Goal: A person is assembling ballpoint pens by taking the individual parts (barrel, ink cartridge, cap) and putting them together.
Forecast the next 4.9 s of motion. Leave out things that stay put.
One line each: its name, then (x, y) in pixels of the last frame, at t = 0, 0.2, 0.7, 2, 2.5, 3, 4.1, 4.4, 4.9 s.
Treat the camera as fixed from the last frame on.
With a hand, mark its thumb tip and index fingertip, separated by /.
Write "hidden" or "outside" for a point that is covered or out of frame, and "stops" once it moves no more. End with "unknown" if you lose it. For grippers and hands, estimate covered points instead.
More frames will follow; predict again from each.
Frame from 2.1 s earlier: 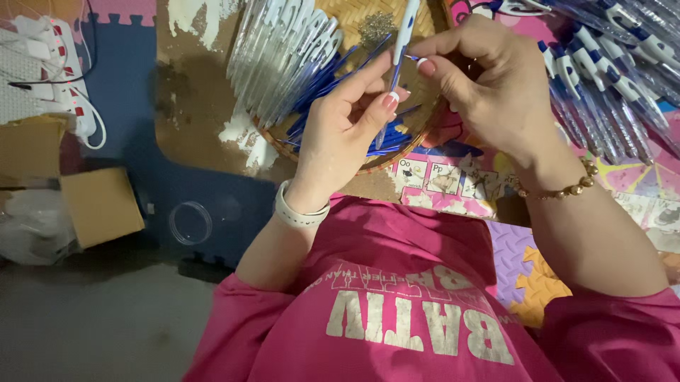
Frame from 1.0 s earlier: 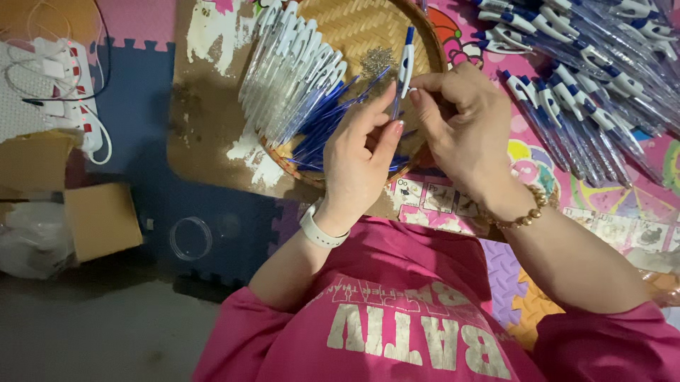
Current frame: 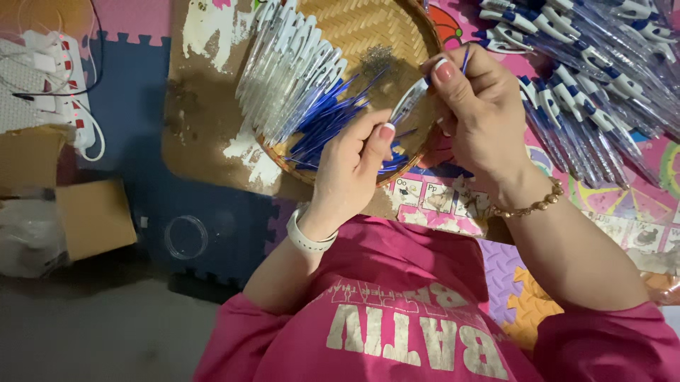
clear pen barrel with white clip: (399, 112) (402, 113) (387, 113) (336, 87) (336, 74) (348, 58) hidden hidden hidden
blue ink cartridge: hidden hidden hidden (416, 65) (422, 60) (419, 80) (357, 127) hidden hidden
blue pen cap: (429, 79) (435, 76) (506, 21) (492, 35) (494, 34) (484, 41) hidden hidden hidden
thin blue prying stick: (465, 58) (482, 46) (498, 37) (510, 40) (514, 41) (500, 45) (445, 90) (432, 101) (467, 66)
left hand: (385, 130)/(393, 117) (381, 129)/(407, 119) (373, 128)/(382, 114) (327, 90)/(333, 81) (323, 79)/(334, 68) (338, 59)/(347, 47) (271, 87)/(274, 80) (288, 88)/(283, 82) (310, 93)/(302, 84)
right hand: (441, 63)/(435, 78) (459, 52)/(445, 61) (473, 33)/(459, 56) (458, 45)/(456, 46) (465, 39)/(462, 38) (459, 51)/(451, 49) (373, 161)/(365, 131) (409, 99)/(409, 89) (446, 63)/(441, 58)

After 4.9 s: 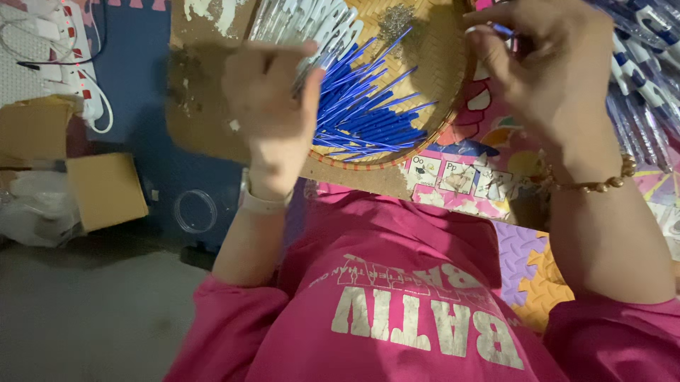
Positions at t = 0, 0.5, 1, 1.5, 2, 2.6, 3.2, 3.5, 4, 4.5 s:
clear pen barrel with white clip: hidden hidden hidden (527, 93) (433, 71) (426, 70) (422, 65) (421, 65) (412, 60) (443, 81)
blue pen cap: hidden hidden hidden (568, 24) outside outside outside outside outside (481, 35)
thin blue prying stick: (501, 30) (537, 25) (581, 20) (637, 12) (469, 37) (444, 63) (440, 56) (443, 58) (462, 51) (522, 9)
left hand: (323, 60)/(314, 50) (387, 58)/(372, 64) (372, 88)/(360, 91) (458, 149)/(470, 120) (435, 120)/(435, 77) (424, 114)/(417, 82) (417, 106)/(414, 74) (413, 104)/(411, 71) (408, 104)/(402, 74) (407, 122)/(429, 100)
right hand: (478, 27)/(472, 20) outside/(615, 40) (542, 51)/(558, 46) (553, 31)/(566, 26) (479, 36)/(473, 47) (443, 66)/(439, 74) (447, 58)/(441, 58) (442, 56)/(433, 68) (441, 58)/(435, 59) (492, 11)/(486, 32)

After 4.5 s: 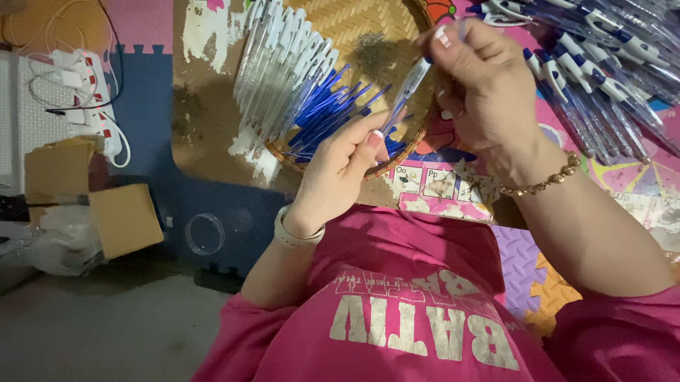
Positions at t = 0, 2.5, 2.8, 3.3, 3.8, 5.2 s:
clear pen barrel with white clip: (404, 98) (358, 41) (371, 43) (367, 37) (262, 70) hidden
blue ink cartridge: hidden (420, 35) (418, 43) (414, 58) (410, 73) hidden
blue pen cap: (431, 55) hidden hidden hidden (448, 53) hidden
left hand: (376, 137)/(396, 115) (362, 54)/(361, 51) (375, 54)/(372, 54) (359, 49)/(356, 61) (260, 87)/(260, 57) (274, 91)/(262, 63)
right hand: (436, 34)/(435, 52) (474, 13)/(481, 28) unknown

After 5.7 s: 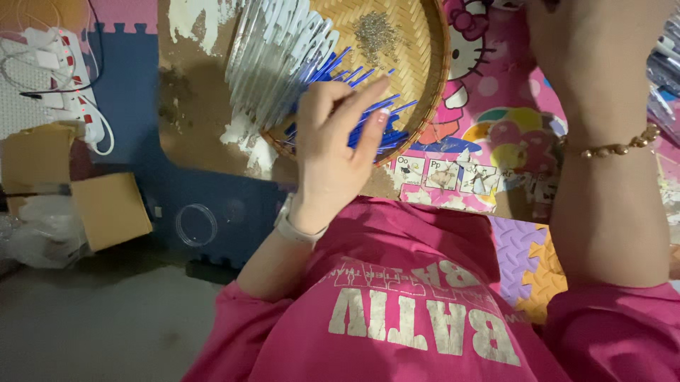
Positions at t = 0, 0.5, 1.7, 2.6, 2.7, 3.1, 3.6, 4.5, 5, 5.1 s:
clear pen barrel with white clip: hidden hidden (396, 72) (389, 70) (387, 70) (388, 73) (391, 94) (402, 56) (340, 48) (326, 44)
blue pen cap: hidden hidden (398, 6) (393, 9) (391, 9) (392, 11) (425, 52) (441, 64) (475, 17) (487, 8)
thin blue prying stick: hidden hidden (406, 69) (402, 70) (402, 69) (400, 70) (458, 26) (484, 11) hidden hidden
left hand: (382, 110)/(385, 79) (418, 117)/(430, 79) (395, 109)/(391, 80) (387, 112)/(380, 85) (386, 114)/(381, 86) (384, 114)/(381, 87) (373, 116)/(379, 93) (365, 44)/(401, 39) (309, 36)/(309, 50) (287, 57)/(305, 41)

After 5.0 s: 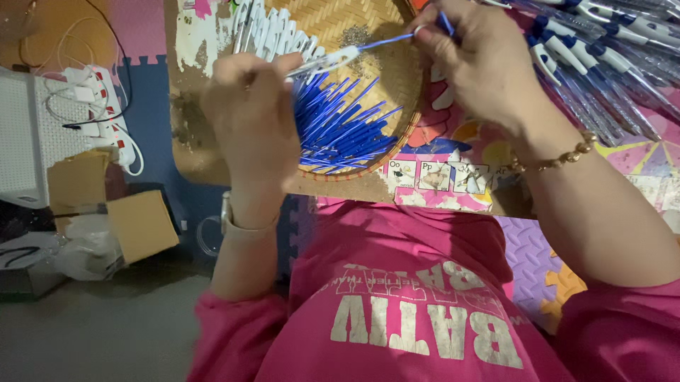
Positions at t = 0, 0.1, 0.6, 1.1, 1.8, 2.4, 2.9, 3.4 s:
clear pen barrel with white clip: (313, 66) (300, 63) (307, 57) (282, 56) hidden hidden hidden hidden
blue ink cartridge: (385, 41) (386, 32) (396, 18) (379, 36) (325, 133) hidden hidden hidden
blue pen cap: (445, 22) (456, 12) hidden hidden hidden hidden hidden hidden
pile of empty clear pen barrels: (271, 45) (271, 45) (271, 45) (271, 45) (271, 45) (271, 45) (262, 72) (280, 56)
left hand: (283, 58)/(285, 70) (266, 79)/(281, 63) (283, 70)/(298, 54) (253, 71)/(267, 51) (267, 116)/(266, 97) (256, 94)/(249, 77) (285, 116)/(225, 59) (298, 64)/(269, 19)
right hand: (421, 32)/(415, 35) (433, 20)/(428, 33) (457, 16)/(455, 13) (445, 25)/(439, 36) (339, 163)/(325, 128) (411, 43)/(401, 39) (403, 46)/(397, 43) (407, 50)/(401, 46)

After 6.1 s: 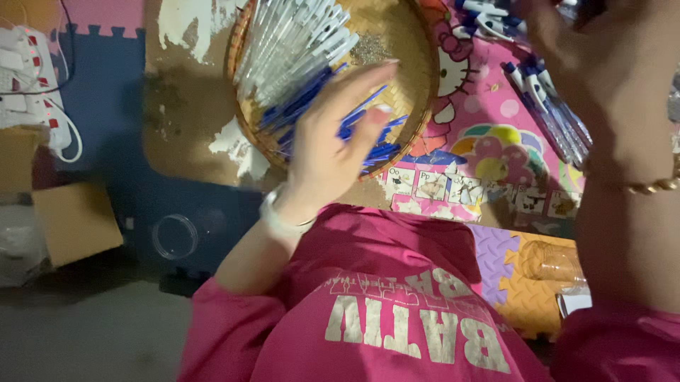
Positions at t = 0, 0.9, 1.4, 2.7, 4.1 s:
clear pen barrel with white clip: hidden (395, 86) (398, 95) (378, 103) (301, 58)
blue pen cap: hidden (400, 23) (407, 37) (476, 43) (453, 26)
thin blue prying stick: hidden (415, 74) (413, 87) hidden (496, 31)
left hand: (385, 108)/(393, 70) (401, 121)/(387, 75) (398, 128)/(392, 86) (362, 124)/(374, 106) (263, 79)/(274, 61)
right hand: outside/(560, 15) (415, 75)/(415, 75) (411, 86)/(410, 84) (500, 4)/(488, 29) (450, 30)/(463, 46)

